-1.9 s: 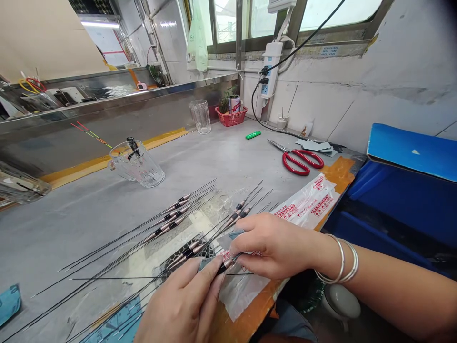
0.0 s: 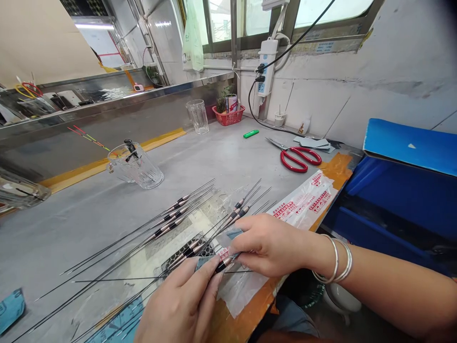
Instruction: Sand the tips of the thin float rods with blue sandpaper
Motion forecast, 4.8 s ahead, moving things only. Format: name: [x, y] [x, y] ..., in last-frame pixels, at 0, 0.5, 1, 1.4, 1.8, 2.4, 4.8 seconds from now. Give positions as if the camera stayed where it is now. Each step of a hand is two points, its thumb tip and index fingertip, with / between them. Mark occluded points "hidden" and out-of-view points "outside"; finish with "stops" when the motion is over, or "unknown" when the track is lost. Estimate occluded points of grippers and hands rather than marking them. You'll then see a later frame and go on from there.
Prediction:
small folded blue sandpaper piece: [229, 237] [233, 235] [230, 239] [231, 239] [231, 239] [238, 237] outside
right hand: [240, 253]/[240, 259] [245, 252]/[241, 255] [239, 257]/[243, 260] [241, 256]/[242, 261] [241, 255]/[242, 262] [249, 252]/[240, 253] outside

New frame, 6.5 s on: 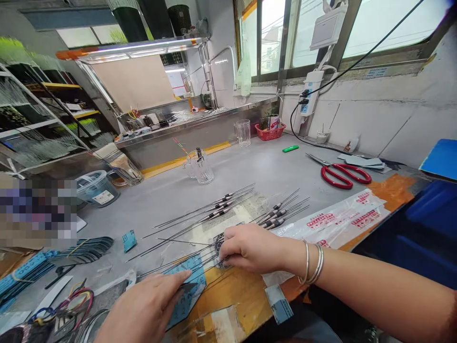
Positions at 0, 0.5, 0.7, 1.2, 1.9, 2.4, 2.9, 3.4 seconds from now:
thin float rod with black and pale pink body: hidden hidden hidden hidden [259, 240] [265, 238] [270, 237] [262, 239]
small folded blue sandpaper piece: [223, 262] [237, 254] [238, 252] [246, 248] [268, 238] [273, 237] [276, 238] [272, 237]
small folded blue sandpaper piece: [181, 284] [206, 274] [213, 267] [227, 258] [247, 245] [259, 241] [263, 241] [252, 242]
left hand: [179, 287]/[191, 279] [202, 272]/[210, 271] [207, 267]/[217, 265] [221, 258]/[230, 257] [242, 247]/[250, 249] [260, 242]/[268, 245] [262, 240]/[270, 250] [249, 245]/[269, 239]
right hand: [228, 262]/[226, 263] [239, 252]/[236, 255] [245, 251]/[239, 253] [249, 249]/[243, 251] [271, 237]/[262, 239] [280, 233]/[273, 238] stops

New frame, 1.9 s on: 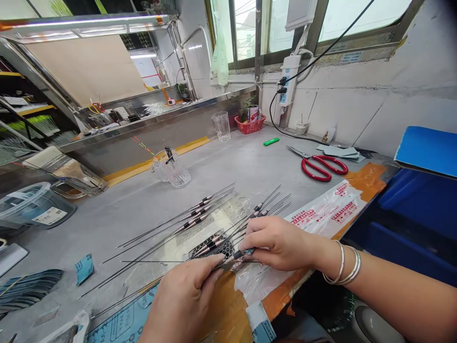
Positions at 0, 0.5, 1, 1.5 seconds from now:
thin float rod with black and pale pink body: [237, 255] [244, 252] [249, 250] [240, 254]
small folded blue sandpaper piece: [247, 252] [253, 250] [256, 251] [251, 250]
small folded blue sandpaper piece: [224, 264] [237, 257] [242, 255] [228, 261]
left hand: [217, 268]/[227, 267] [238, 259]/[248, 260] [241, 256]/[250, 265] [226, 264]/[248, 254]
right hand: [250, 252]/[240, 253] [260, 245]/[253, 251] [261, 244]/[253, 251] [258, 247]/[250, 252]

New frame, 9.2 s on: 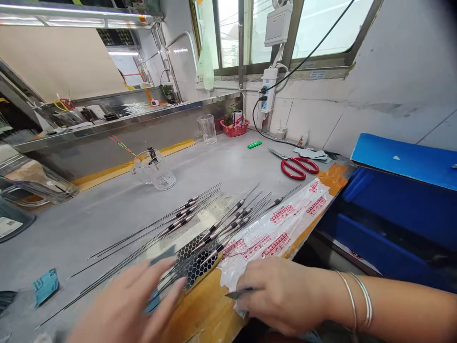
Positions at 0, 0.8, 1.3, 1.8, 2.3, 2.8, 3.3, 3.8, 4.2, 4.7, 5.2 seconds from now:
small folded blue sandpaper piece: [239, 293] [235, 228] [232, 228] [233, 229] [232, 229] [233, 229] [233, 228] [233, 229] [233, 229] [236, 231] [236, 232]
small folded blue sandpaper piece: [154, 303] [211, 245] [211, 245] [211, 245] [211, 245] [212, 244] [211, 244] [211, 244] [211, 244] [214, 249] [215, 250]
left hand: [191, 279]/[187, 258] [221, 259]/[226, 252] [221, 259]/[225, 246] [221, 259]/[227, 246] [221, 259]/[226, 246] [222, 257]/[227, 246] [220, 258]/[227, 246] [222, 258]/[228, 246] [220, 258]/[227, 246] [221, 267]/[227, 259] [221, 273]/[222, 269]
right hand: [252, 314]/[247, 312] [240, 245]/[240, 243] [238, 245]/[236, 247] [238, 243]/[236, 247] [240, 244]/[236, 247] [240, 243]/[236, 248] [239, 242]/[237, 247] [239, 243]/[236, 247] [240, 243]/[236, 247] [241, 248]/[238, 255] [240, 247]/[238, 252]

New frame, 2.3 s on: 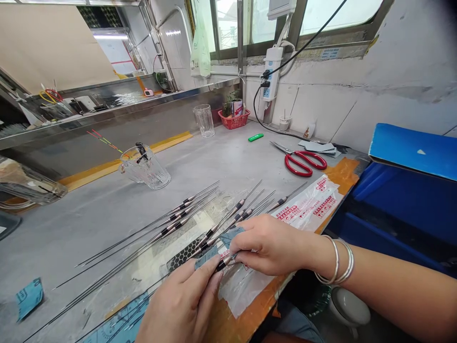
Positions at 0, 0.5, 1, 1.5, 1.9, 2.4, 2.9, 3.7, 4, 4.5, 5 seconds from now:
left hand: [218, 275]/[225, 257] [219, 274]/[225, 257] [217, 275]/[225, 257] [218, 275]/[226, 257] [216, 275]/[225, 257] [219, 281]/[226, 270] [219, 285]/[220, 280] [221, 278]/[224, 259] stops

